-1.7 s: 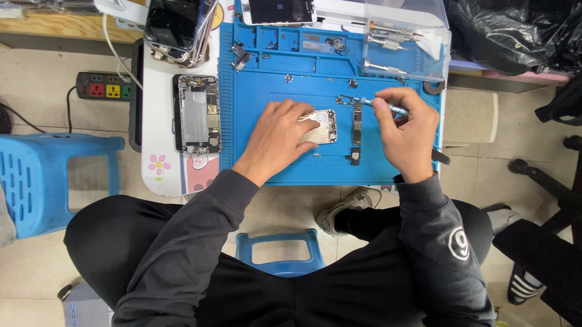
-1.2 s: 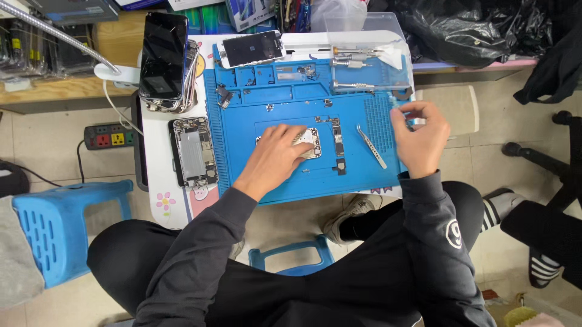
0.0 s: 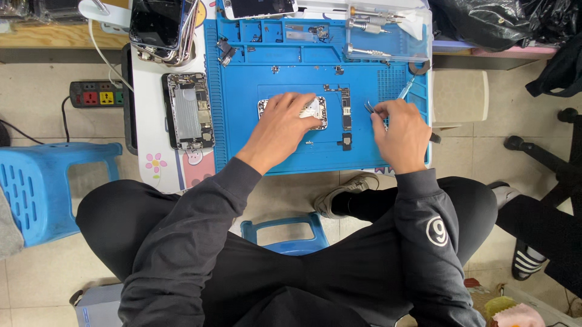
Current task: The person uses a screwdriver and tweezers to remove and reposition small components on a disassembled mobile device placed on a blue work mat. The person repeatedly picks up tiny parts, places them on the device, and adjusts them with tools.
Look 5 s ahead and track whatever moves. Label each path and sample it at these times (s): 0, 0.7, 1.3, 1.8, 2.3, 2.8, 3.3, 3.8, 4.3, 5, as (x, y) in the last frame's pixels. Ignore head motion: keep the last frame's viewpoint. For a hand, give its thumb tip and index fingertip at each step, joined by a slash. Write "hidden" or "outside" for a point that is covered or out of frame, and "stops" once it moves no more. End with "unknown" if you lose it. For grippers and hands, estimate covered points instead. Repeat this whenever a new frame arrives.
curved metal tweezers: (376, 114) (344, 120) (337, 122) (334, 123) stops
right hand: (375, 115)/(378, 111) (338, 120)/(335, 118) (333, 123)/(332, 119) (332, 124)/(330, 121) (333, 122)/(331, 120) (332, 121)/(329, 118) (332, 122)/(328, 118) (331, 122)/(327, 119) (330, 120)/(327, 118) (328, 117)/(327, 117)

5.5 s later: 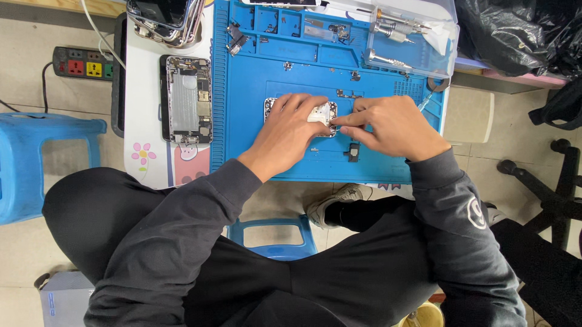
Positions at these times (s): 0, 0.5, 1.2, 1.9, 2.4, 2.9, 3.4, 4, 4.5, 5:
curved metal tweezers: (344, 126) (340, 128) (338, 133) (350, 131) (350, 128) (350, 129) (351, 128) (351, 127) (397, 128) (397, 150)
right hand: (341, 124)/(337, 123) (340, 128)/(336, 125) (341, 132)/(335, 127) (342, 126)/(343, 128) (343, 126)/(345, 129) (344, 126)/(345, 129) (345, 127)/(346, 132) (346, 125)/(346, 130) (394, 124)/(387, 118) (424, 106)/(426, 103)

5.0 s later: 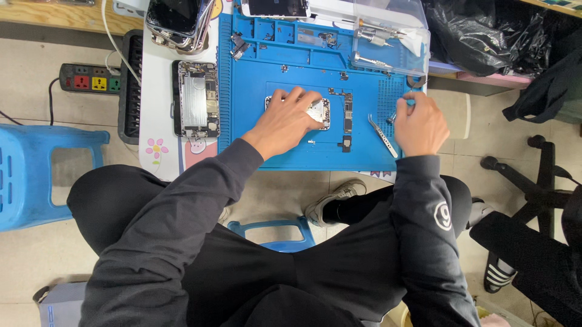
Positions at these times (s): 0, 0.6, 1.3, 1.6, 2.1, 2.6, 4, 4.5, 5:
blue precision screwdriver: (403, 107) (386, 125) (295, 169) (285, 169) (350, 155) (365, 104) (361, 108) stops
left hand: (308, 126)/(317, 129) (299, 114)/(308, 122) (305, 119)/(319, 125) (316, 127)/(311, 125) (309, 127)/(314, 125) (313, 145)/(319, 130) (324, 121)/(325, 120) (323, 120)/(325, 122) (318, 128)/(316, 121)
right hand: (404, 101)/(406, 99) (404, 135)/(391, 117) (287, 165)/(288, 160) (279, 164)/(279, 155) (352, 151)/(339, 151) (349, 102)/(347, 105) (345, 108)/(346, 111) stops

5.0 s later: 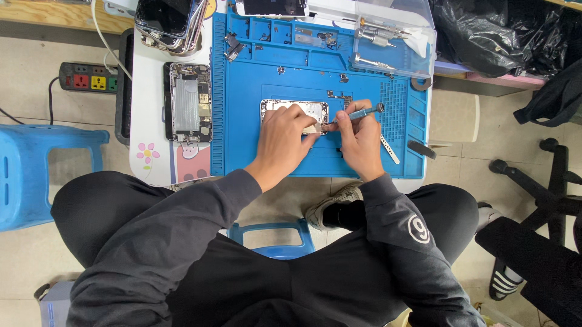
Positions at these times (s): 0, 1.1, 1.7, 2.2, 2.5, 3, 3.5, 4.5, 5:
blue precision screwdriver: (359, 114) (339, 103) (332, 104) (331, 106) (332, 110) (345, 117) (335, 119) hidden hidden
left hand: (316, 132)/(314, 124) (308, 147)/(317, 134) (304, 146)/(317, 133) (305, 147)/(319, 131) (307, 148)/(317, 131) (307, 149)/(317, 132) (304, 147)/(316, 132) (297, 149)/(318, 132) (299, 148)/(318, 132)
right hand: (342, 114)/(342, 116) (323, 106)/(331, 111) (319, 109)/(326, 111) (318, 111)/(325, 112) (317, 115)/(326, 115) (324, 116)/(338, 100) (333, 114)/(335, 113) (333, 111)/(334, 108) (326, 116)/(330, 113)

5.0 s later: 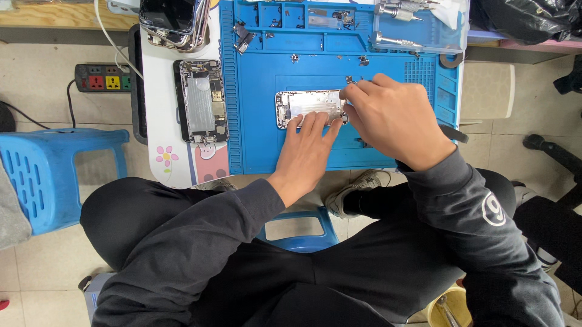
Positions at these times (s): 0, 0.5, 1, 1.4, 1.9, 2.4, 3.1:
left hand: (320, 140)/(340, 123) (320, 140)/(339, 121) (321, 143)/(338, 122) (322, 142)/(340, 121) (334, 142)/(339, 122) stops

